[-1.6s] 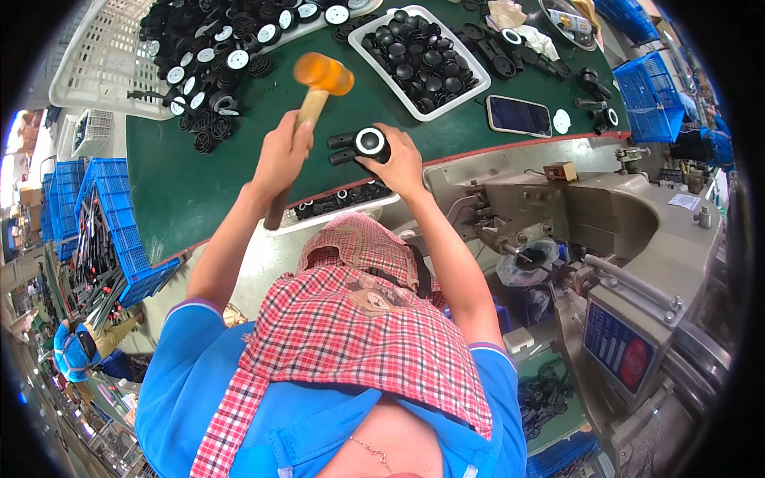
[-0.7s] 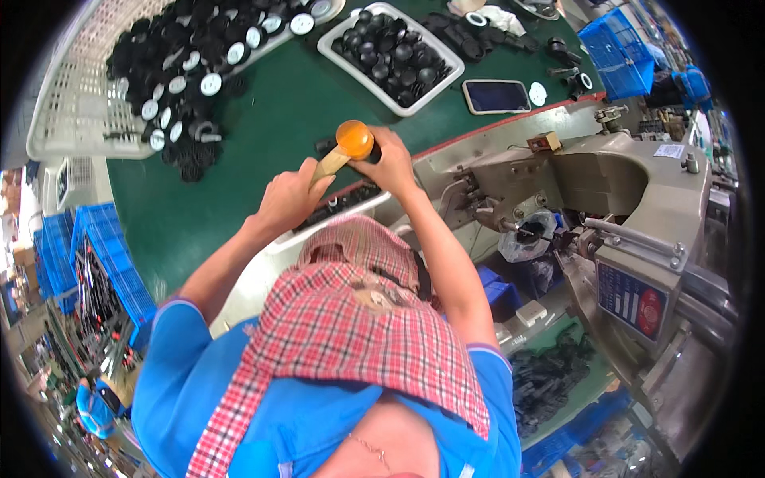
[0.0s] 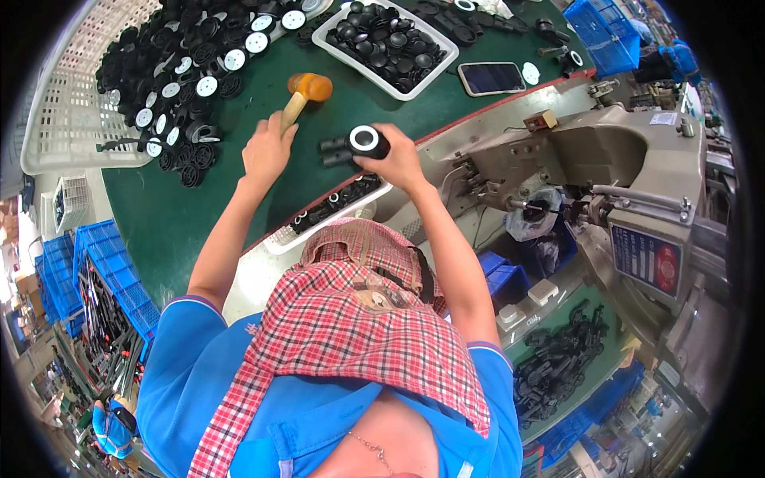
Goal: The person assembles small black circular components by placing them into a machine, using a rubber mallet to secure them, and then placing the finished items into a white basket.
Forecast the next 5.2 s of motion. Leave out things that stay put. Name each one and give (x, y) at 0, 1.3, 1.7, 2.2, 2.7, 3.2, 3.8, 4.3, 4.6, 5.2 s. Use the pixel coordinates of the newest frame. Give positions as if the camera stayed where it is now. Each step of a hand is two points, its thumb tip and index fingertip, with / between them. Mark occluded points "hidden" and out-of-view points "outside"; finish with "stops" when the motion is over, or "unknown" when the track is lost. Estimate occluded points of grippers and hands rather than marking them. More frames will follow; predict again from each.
black pronged joint housing: hidden (507, 344) (449, 236) (445, 183) (473, 183) (513, 211) (523, 210) (526, 209) (531, 209) (361, 140)
white round disc: hidden hidden hidden (317, 64) (455, 174) (521, 204) (534, 205) (535, 205) (542, 208) (367, 131)
left hand: (296, 128)/(281, 117) (446, 287)/(454, 270) (428, 230)/(417, 231) (309, 67)/(310, 52) (452, 167)/(457, 154) (508, 189)/(516, 180) (505, 199)/(485, 204) (507, 200)/(491, 201) (514, 201)/(501, 199) (358, 104)/(351, 96)
right hand: (361, 162)/(370, 133) (521, 349)/(513, 346) (458, 235)/(452, 202) (458, 197)/(446, 161) (433, 202)/(477, 156) (516, 211)/(520, 200) (531, 218)/(526, 208) (493, 225)/(484, 220) (496, 221)/(491, 218) (525, 206)/(527, 205)

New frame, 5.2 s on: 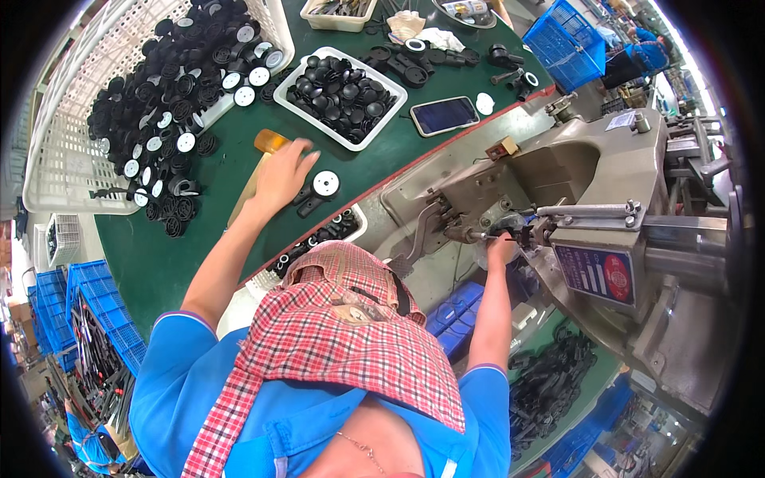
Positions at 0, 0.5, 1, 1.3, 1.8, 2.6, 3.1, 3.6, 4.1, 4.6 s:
orange-headed mallet with wooden handle: (253, 178) (253, 178) (253, 178) (253, 178) (253, 178) (251, 184) (288, 199) (262, 171) (264, 173) (261, 178)
black pronged joint housing: (319, 190) (319, 190) (319, 190) (319, 190) (319, 190) (318, 189) (320, 188) (334, 223) hidden hidden
white round disc: (325, 183) (325, 183) (325, 183) (325, 183) (325, 183) (322, 182) (324, 181) (341, 214) hidden hidden
small black domed cap: hidden (341, 107) (315, 182) (320, 181) (320, 181) (321, 182) (325, 181) (341, 214) hidden hidden
left hand: (315, 157)/(309, 149) (349, 115)/(342, 109) (312, 175)/(312, 175) (318, 178)/(313, 181) (321, 180)/(314, 179) (267, 177)/(247, 169) (300, 206)/(281, 211) (273, 176)/(257, 179) (281, 162)/(268, 146) (441, 295)/(452, 282)
right hand: (494, 233)/(497, 231) (497, 230)/(508, 224) (497, 231)/(494, 227) (496, 234)/(494, 231) (482, 234)/(484, 230) (323, 201)/(325, 167) (326, 201)/(329, 169) (346, 236)/(347, 210) (395, 280)/(407, 259) (494, 398)/(501, 405)

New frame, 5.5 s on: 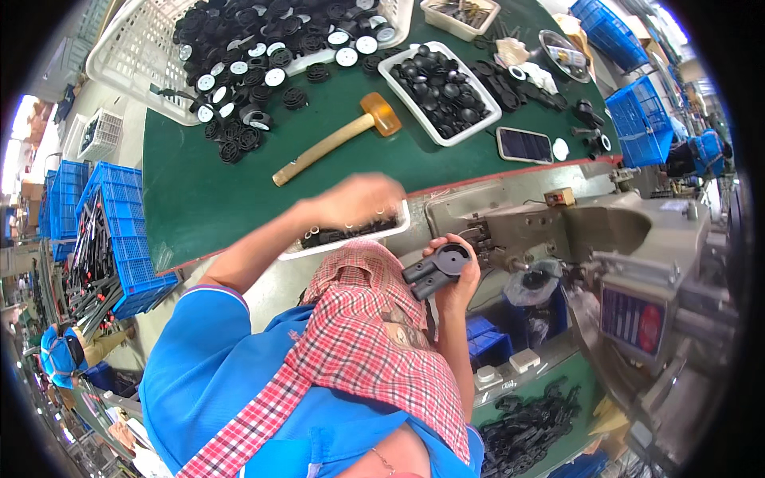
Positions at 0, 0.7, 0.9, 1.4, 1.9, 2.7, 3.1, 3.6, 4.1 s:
black pronged joint housing: (441, 266) (471, 244) (481, 261) (481, 282) (502, 273) (524, 267) (524, 271) (469, 203) (385, 176)
white round disc: hidden hidden hidden hidden (508, 264) (532, 263) (531, 268) (478, 202) (393, 173)
left hand: (390, 204)/(389, 196) (457, 250)/(482, 209) (473, 261)/(507, 228) (503, 271)/(516, 247) (532, 244)/(528, 237) (514, 265)/(494, 263) (513, 265)/(492, 259) (449, 200)/(448, 194) (426, 105)/(417, 96)
right hand: (476, 264)/(450, 236) (509, 246)/(494, 221) (506, 258)/(497, 230) (517, 263)/(490, 242) (514, 269)/(520, 257) (537, 278)/(533, 268) (515, 282)/(504, 276) (526, 271)/(526, 272) (529, 276)/(532, 274)

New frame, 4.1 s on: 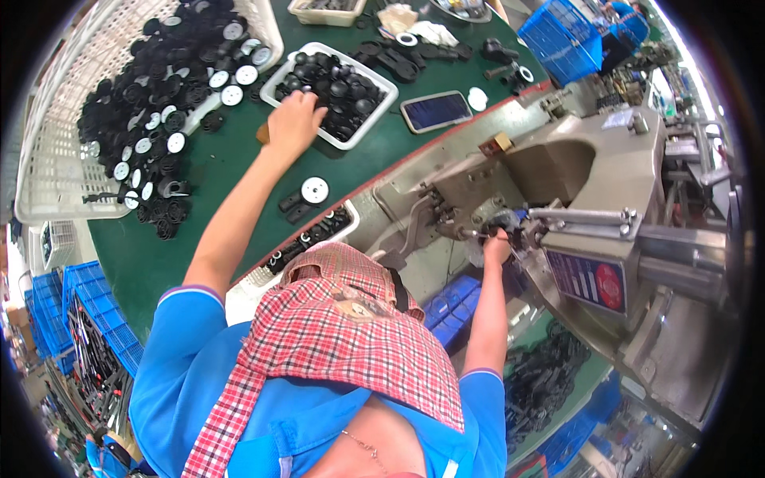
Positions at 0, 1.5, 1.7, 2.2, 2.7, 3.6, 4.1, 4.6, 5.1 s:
orange-headed mallet with wooden handle: (262, 140) (262, 140) (262, 140) (257, 169) (285, 213) (253, 174) stops
black pronged joint housing: hidden hidden hidden hidden hidden hidden (452, 329) (378, 245) (393, 239)
left hand: (323, 114)/(312, 108) (310, 184)/(301, 180) (312, 182)/(298, 175) (265, 176)/(253, 169) (294, 212)/(277, 212) (286, 165)/(275, 148) (436, 328)/(461, 316) (345, 193)/(341, 196) (256, 95)/(247, 75)
right hand: (491, 231)/(493, 228) (312, 206)/(315, 172) (311, 205)/(314, 171) (312, 204)/(316, 172) (311, 203)/(315, 172) (476, 337)/(487, 332) (450, 340)/(453, 324) (407, 217)/(383, 216) (426, 213)/(390, 212)

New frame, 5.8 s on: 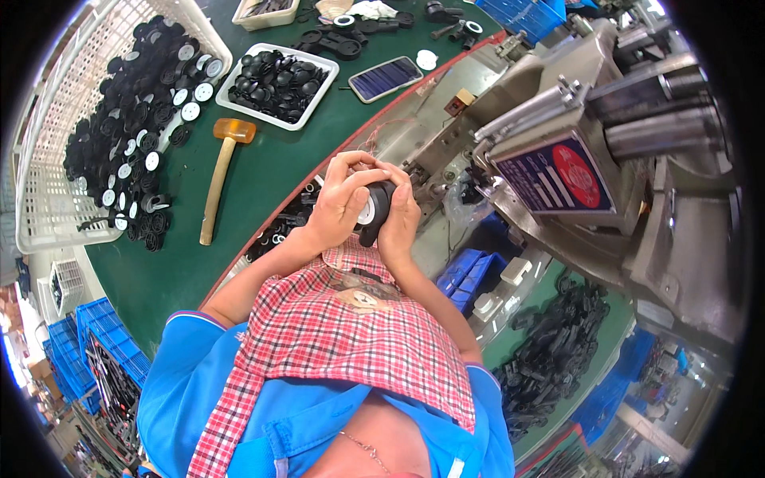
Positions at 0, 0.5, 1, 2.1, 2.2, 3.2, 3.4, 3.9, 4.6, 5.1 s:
orange-headed mallet with wooden handle: (221, 171) (221, 171) (221, 171) (221, 171) (221, 171) (221, 171) (221, 171) (221, 171) (221, 171) (233, 214)
black pronged joint housing: (377, 210) (405, 230) (451, 197) (451, 192) (451, 193) (260, 180) (260, 180) (260, 180) (260, 180) (265, 184)
white round disc: (363, 209) (395, 223) (461, 188) (461, 186) (461, 187) (264, 173) stops
small black domed cap: hidden hidden hidden hidden hidden hidden (258, 86) (268, 178) stops
left hand: (370, 191)/(383, 170) (398, 205)/(414, 196) (460, 166)/(456, 168) (436, 188)/(418, 186) (436, 188)/(418, 185) (295, 78)/(290, 77) (276, 86)/(274, 83) (264, 170)/(264, 182) (257, 168)/(246, 185) (242, 218)/(235, 222)
right hand: (406, 186)/(381, 168) (384, 219)/(400, 180) (469, 189)/(461, 184) (464, 199)/(453, 201) (461, 197)/(453, 202) (478, 191)/(485, 192) (474, 188)/(474, 186) (462, 190)/(461, 187) (334, 209)/(334, 181) (279, 195)/(272, 164)

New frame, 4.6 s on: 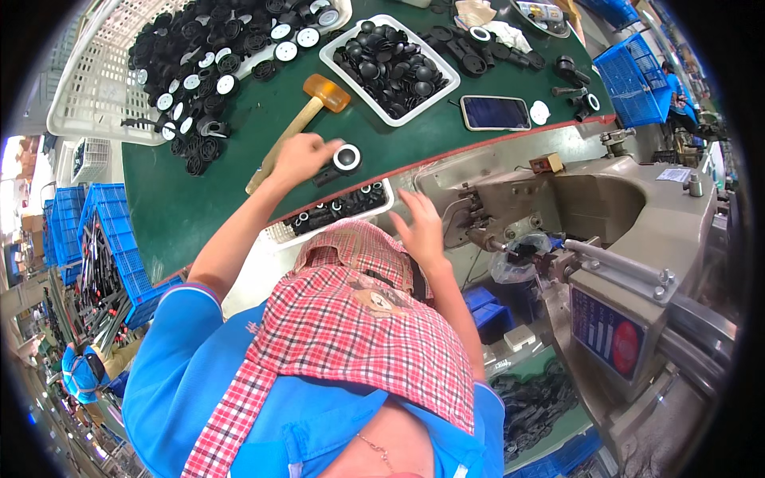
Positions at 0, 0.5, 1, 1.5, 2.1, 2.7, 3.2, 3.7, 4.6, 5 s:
orange-headed mallet with wooden handle: (295, 129) (294, 182) (287, 144) (275, 122) (284, 136) stops
black pronged joint housing: (339, 163) (337, 164) (340, 166) (365, 224) hidden hidden hidden hidden hidden hidden
black pronged joint housing: hidden hidden hidden hidden (460, 420) (436, 275) (406, 223) (429, 242) (456, 271) (448, 275)
white round disc: hidden hidden hidden hidden hidden (270, 69) (280, 54) (441, 245) (478, 319) (468, 315)
left hand: (333, 141)/(314, 152) (300, 189)/(291, 189) (294, 159)/(277, 161) (291, 126)/(274, 114) (436, 297)/(454, 285) (415, 266)/(416, 265) (295, 61)/(278, 41) (411, 246)/(451, 216) (446, 271)/(461, 244) (449, 263)/(453, 249)
right hand: (393, 216)/(404, 189) (344, 177)/(351, 144) (345, 180)/(357, 150) (360, 224)/(364, 215) (453, 416)/(464, 417) (446, 291)/(450, 249) (428, 231)/(418, 201) (444, 241)/(444, 209) (434, 287)/(482, 238) (428, 284)/(469, 240)

